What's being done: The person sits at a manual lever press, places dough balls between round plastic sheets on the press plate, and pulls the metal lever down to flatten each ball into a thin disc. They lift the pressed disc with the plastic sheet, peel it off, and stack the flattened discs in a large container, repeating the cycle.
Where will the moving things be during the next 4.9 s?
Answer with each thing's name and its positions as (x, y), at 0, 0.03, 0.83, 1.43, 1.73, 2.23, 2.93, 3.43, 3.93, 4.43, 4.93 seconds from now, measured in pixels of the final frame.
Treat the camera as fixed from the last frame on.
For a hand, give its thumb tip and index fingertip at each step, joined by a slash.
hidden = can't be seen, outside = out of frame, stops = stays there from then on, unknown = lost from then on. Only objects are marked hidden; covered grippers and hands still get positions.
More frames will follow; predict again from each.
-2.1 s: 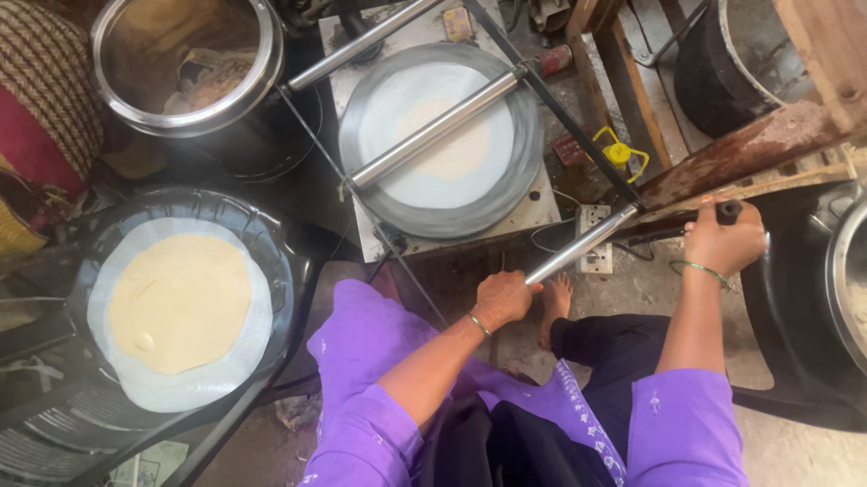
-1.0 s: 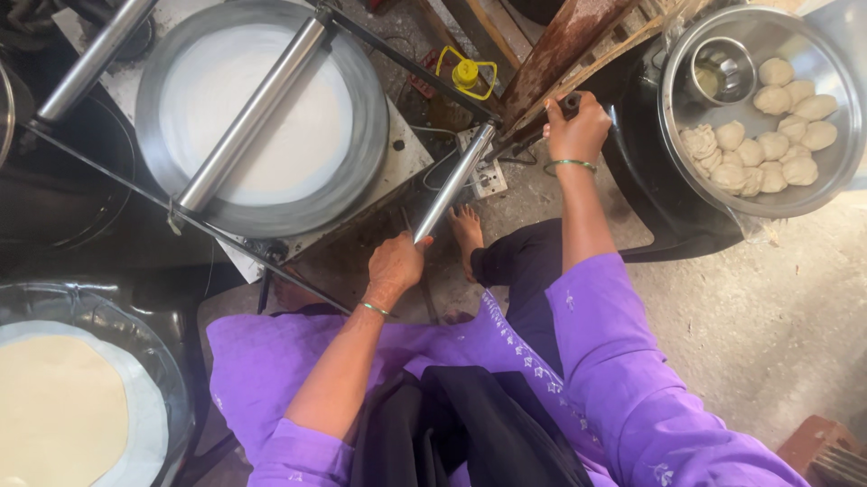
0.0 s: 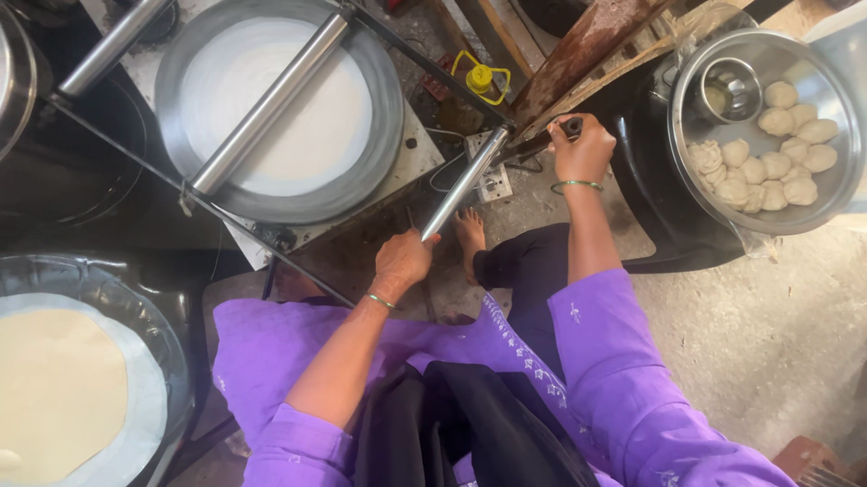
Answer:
metal press frame with steel rollers: (270, 106) (271, 106) (287, 100) (289, 101) (287, 104) (286, 98) (288, 95) (275, 93) (269, 80) stops
black lever handle: (572, 129) (571, 129) (601, 117) (654, 78) (650, 91) (632, 93) (566, 136) stops
left hand: (438, 237)/(418, 246) (437, 236)/(418, 245) (444, 233)/(426, 243) (445, 237)/(427, 249) (446, 240)/(427, 251) (444, 234)/(427, 243) (304, 225)/(303, 231) (268, 287)/(259, 283) (258, 250)/(250, 248) (243, 251)/(245, 248) (232, 252)/(231, 247)
right hand: (551, 125)/(562, 124) (549, 124)/(560, 124) (579, 107)/(594, 110) (637, 61)/(666, 64) (636, 60)/(644, 70) (636, 61)/(658, 60) (445, 190)/(445, 194) (438, 190)/(438, 194) (445, 174)/(446, 179) stops

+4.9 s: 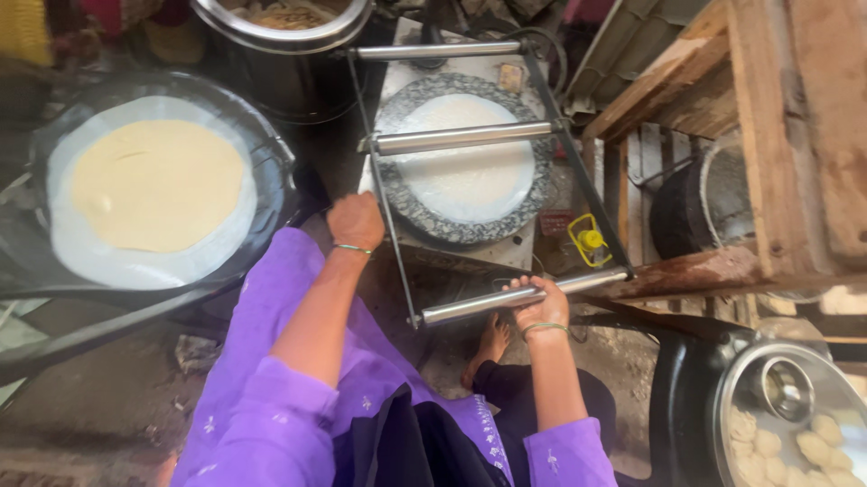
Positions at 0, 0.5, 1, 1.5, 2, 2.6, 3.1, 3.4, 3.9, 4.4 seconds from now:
round translucent plastic sheet: (465, 158) (465, 158) (465, 158) (463, 156) (464, 154) (466, 168) (471, 193) (470, 188) (480, 193) (480, 189)
round translucent plastic sheet: hidden hidden hidden hidden hidden hidden (509, 215) (508, 217) (525, 214) (632, 213)
flattened dough disc: (465, 161) (465, 161) (465, 161) (463, 162) (466, 159) (469, 171) (479, 190) (487, 196) (525, 203) (631, 205)
left hand: (369, 207)/(369, 204) (477, 203)/(476, 201) (455, 180)/(455, 184) (456, 178)/(457, 183) (465, 186)/(464, 189) (474, 202)/(474, 189) (495, 224)/(493, 210) (491, 198)/(485, 204) (459, 154)/(467, 158) (416, 146)/(412, 151)
right hand: (535, 279)/(532, 280) (549, 223)/(560, 215) (514, 148)/(530, 173) (518, 163)/(518, 173) (514, 163)/(516, 167) (510, 198)/(505, 198) (512, 218)/(502, 218) (517, 216)/(508, 215) (574, 210)/(562, 205) (746, 210)/(732, 203)

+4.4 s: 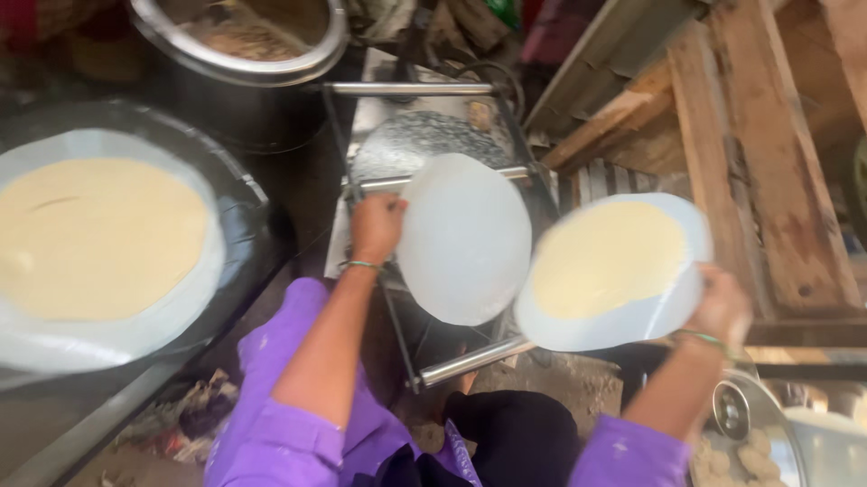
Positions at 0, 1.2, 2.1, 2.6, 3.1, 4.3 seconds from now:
round translucent plastic sheet: (463, 239) (481, 224) (463, 240) (436, 200) (416, 194) (416, 194)
round translucent plastic sheet: (614, 271) (196, 218) (196, 218) (196, 218) (196, 218) hidden
flattened dough disc: (608, 260) (191, 206) (191, 206) (191, 206) (191, 206) hidden
left hand: (405, 201)/(399, 205) (402, 203)/(400, 202) (424, 223)/(394, 209) (434, 229)/(407, 220) (426, 235)/(409, 226) (515, 355)/(517, 322)
right hand: (714, 273)/(701, 265) (387, 167)/(383, 159) (518, 279)/(517, 266) (478, 234)/(479, 232) (614, 363)/(613, 358) outside

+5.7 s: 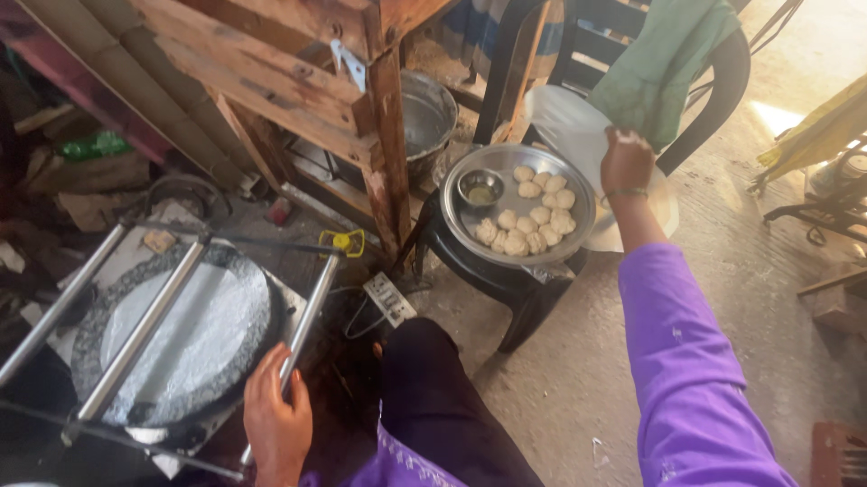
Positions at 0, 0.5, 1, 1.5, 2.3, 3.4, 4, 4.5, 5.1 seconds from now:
round translucent plastic sheet: (585, 142) (589, 156) (595, 146) (610, 148) (612, 163) (337, 277) (125, 314) (81, 361) (46, 379)
left hand: (295, 373)/(285, 351) (282, 389)/(274, 372) (300, 387)/(293, 365) (292, 392)/(284, 371) (296, 395)/(290, 374) (336, 334)/(305, 301) (126, 380)/(120, 380) (122, 406)/(116, 395) (87, 419)/(84, 410)
right hand: (613, 140)/(606, 133) (611, 174)/(619, 170) (609, 167)/(607, 162) (662, 166)/(655, 151) (596, 220)/(582, 202) (414, 257)/(398, 257) (423, 178)/(444, 186) (457, 142)/(453, 154) (155, 348)/(166, 320)

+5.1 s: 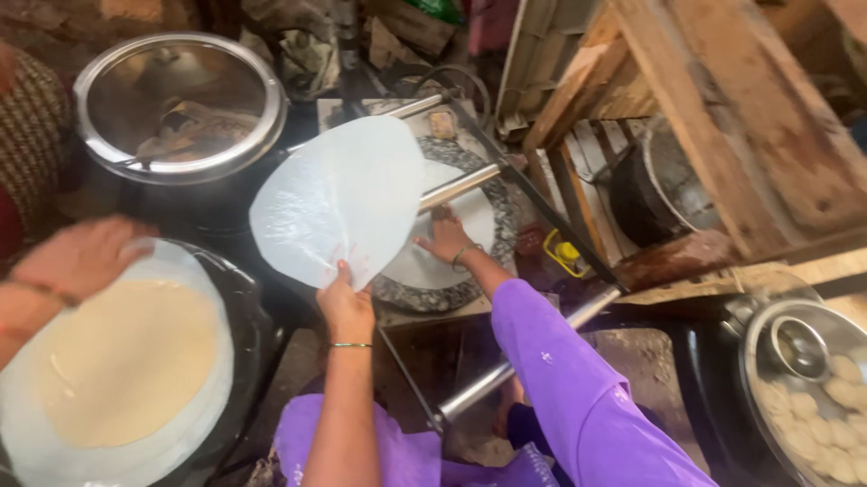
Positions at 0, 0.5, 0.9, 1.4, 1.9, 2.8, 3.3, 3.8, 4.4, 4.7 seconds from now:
round translucent plastic sheet: (339, 200) (329, 194) (367, 207) (466, 270) (429, 248) (398, 219) (386, 220) (345, 204) stops
dough ball: hidden hidden hidden hidden hidden outside (678, 319) hidden hidden hidden
left hand: (342, 259)/(339, 246) (334, 254)/(333, 240) (348, 252)/(348, 236) (401, 286)/(408, 277) (409, 257)/(410, 249) (380, 245)/(380, 232) (372, 261)/(368, 255) (340, 254)/(337, 241) stops
right hand: (409, 239)/(427, 219) (389, 213)/(392, 194) (459, 217)/(451, 213) (444, 346)/(437, 299) (424, 337)/(436, 304) outside (659, 319)/(653, 323) (393, 245)/(406, 206) (406, 235)/(413, 211) (398, 230)/(399, 203)

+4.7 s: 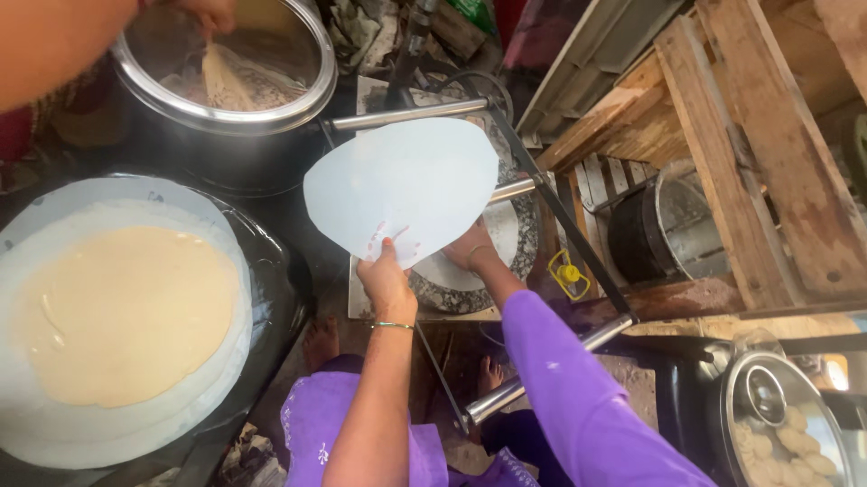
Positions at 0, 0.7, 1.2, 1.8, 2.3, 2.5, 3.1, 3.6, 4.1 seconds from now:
round translucent plastic sheet: (401, 189) (399, 191) (402, 189) (414, 198) (581, 294) (523, 269) (467, 235) (459, 225) (455, 229)
left hand: (387, 239)/(384, 226) (387, 240)/(382, 225) (387, 236)/(385, 222) (397, 237)/(392, 221) (434, 237)/(442, 245) (440, 238)/(443, 247) (435, 240)/(408, 246) (449, 242)/(418, 243) (453, 245)/(422, 243)
right hand: (433, 225)/(436, 198) (441, 248)/(457, 211) (420, 226)/(425, 197) (459, 257)/(477, 226) (617, 309)/(618, 300) (580, 310)/(574, 301) (489, 266)/(486, 255) (481, 252)/(481, 246) (455, 251)/(466, 217)

